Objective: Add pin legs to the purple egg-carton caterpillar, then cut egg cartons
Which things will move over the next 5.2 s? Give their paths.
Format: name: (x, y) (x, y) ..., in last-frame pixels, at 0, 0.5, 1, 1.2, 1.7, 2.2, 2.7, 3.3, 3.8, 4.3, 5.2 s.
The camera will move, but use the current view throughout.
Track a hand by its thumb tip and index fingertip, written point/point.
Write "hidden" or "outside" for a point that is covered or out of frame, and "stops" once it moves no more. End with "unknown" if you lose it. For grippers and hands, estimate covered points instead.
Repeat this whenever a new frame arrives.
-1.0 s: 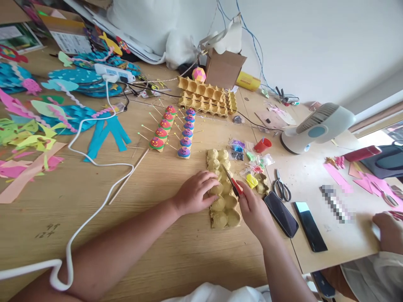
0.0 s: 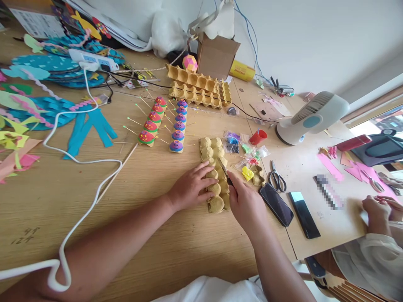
two-row yellow egg carton piece: (215, 175) (215, 173) (214, 173) (214, 173) (214, 173) (214, 172) (214, 172) (214, 166) (213, 163) (212, 162) (214, 152)
red-handled knife: (228, 179) (225, 181) (222, 178) (225, 179) (222, 180) (221, 178) (223, 183) (220, 176) (219, 170) (220, 172) (220, 167)
left hand: (215, 193)/(218, 181) (214, 192)/(217, 181) (215, 192)/(217, 183) (215, 193)/(217, 182) (215, 192)/(217, 183) (214, 192)/(217, 184) (215, 192)/(218, 183) (213, 185)/(217, 176) (216, 195)/(217, 175) (216, 194)/(217, 176) (209, 181)/(217, 175)
right hand: (232, 187)/(228, 172) (229, 189)/(226, 173) (227, 190)/(224, 174) (228, 190)/(226, 173) (226, 189)/(224, 175) (226, 192)/(224, 175) (227, 192)/(224, 175) (225, 188)/(223, 172) (222, 182)/(222, 167) (223, 182)/(222, 163) (223, 174)/(223, 159)

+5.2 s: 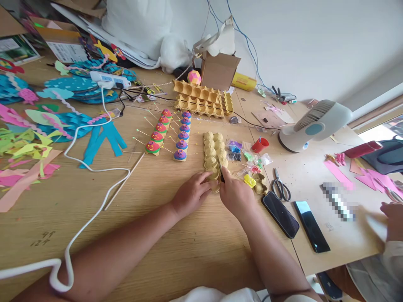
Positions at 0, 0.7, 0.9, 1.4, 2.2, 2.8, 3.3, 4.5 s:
two-row yellow egg carton piece: (215, 160) (236, 158) (225, 161) (218, 164) (220, 161) (220, 159) stops
red-handled knife: (222, 175) (239, 172) (229, 175) (233, 175) (229, 192) (234, 199) (232, 201) (229, 202)
left hand: (211, 189)/(219, 183) (212, 198)/(220, 180) (212, 196)/(220, 178) (213, 197)/(224, 187) (212, 201)/(225, 186) stops
right hand: (225, 183)/(225, 167) (241, 178)/(243, 166) (232, 183)/(233, 168) (236, 184)/(235, 169) (232, 201)/(230, 182) (238, 207)/(234, 188) (237, 211)/(233, 191) (231, 207)/(228, 185)

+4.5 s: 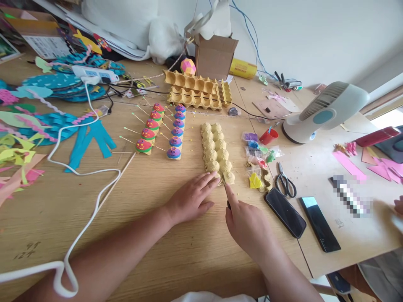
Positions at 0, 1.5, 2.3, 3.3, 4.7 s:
two-row yellow egg carton piece: (217, 153) (219, 153) (216, 158) (217, 143) (216, 143)
red-handled knife: (228, 202) (226, 203) (224, 206) (229, 186) (227, 190)
left hand: (213, 202)/(220, 179) (213, 195)/(223, 179) (212, 189)/(218, 179) (217, 172)/(219, 163) (217, 171)/(219, 163)
right hand: (230, 208)/(227, 183) (226, 204)/(227, 180) (225, 207)/(224, 185) (227, 184)/(224, 169) (227, 187)/(227, 167)

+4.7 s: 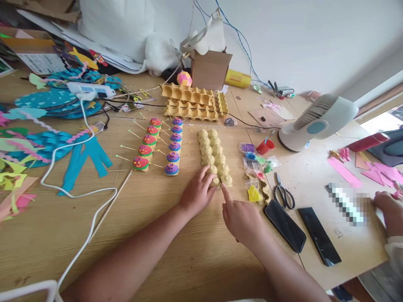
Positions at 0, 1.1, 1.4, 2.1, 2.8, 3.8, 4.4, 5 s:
right hand: (225, 203)/(225, 181) (225, 204)/(223, 185) (225, 205)/(224, 185) (224, 200)/(222, 182) (224, 199)/(222, 183) (222, 203)/(219, 187) (223, 202)/(219, 185) (223, 200)/(219, 183)

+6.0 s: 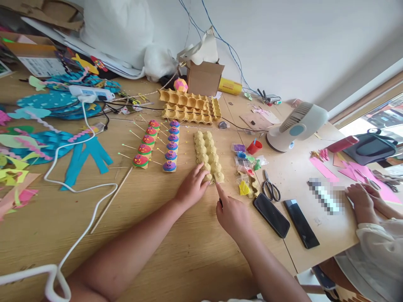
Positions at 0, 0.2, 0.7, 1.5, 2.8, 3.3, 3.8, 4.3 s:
red-handled knife: (220, 202) (218, 197) (217, 198) (214, 192) (216, 198) (214, 191) (216, 198) (216, 197)
right hand: (220, 202)/(218, 183) (218, 199)/(218, 181) (216, 199)/(216, 183) (214, 193)/(215, 177) (215, 198)/(215, 179) stops

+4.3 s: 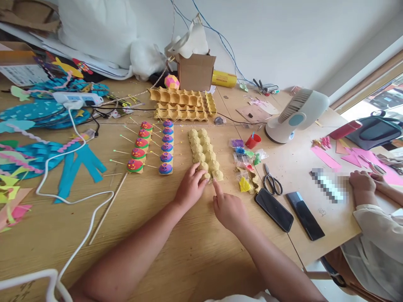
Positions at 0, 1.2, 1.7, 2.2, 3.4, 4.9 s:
right hand: (216, 197)/(215, 181) (217, 198)/(215, 180) (218, 199)/(216, 183) (218, 200)/(216, 182) (221, 208)/(218, 188) (220, 200)/(217, 183)

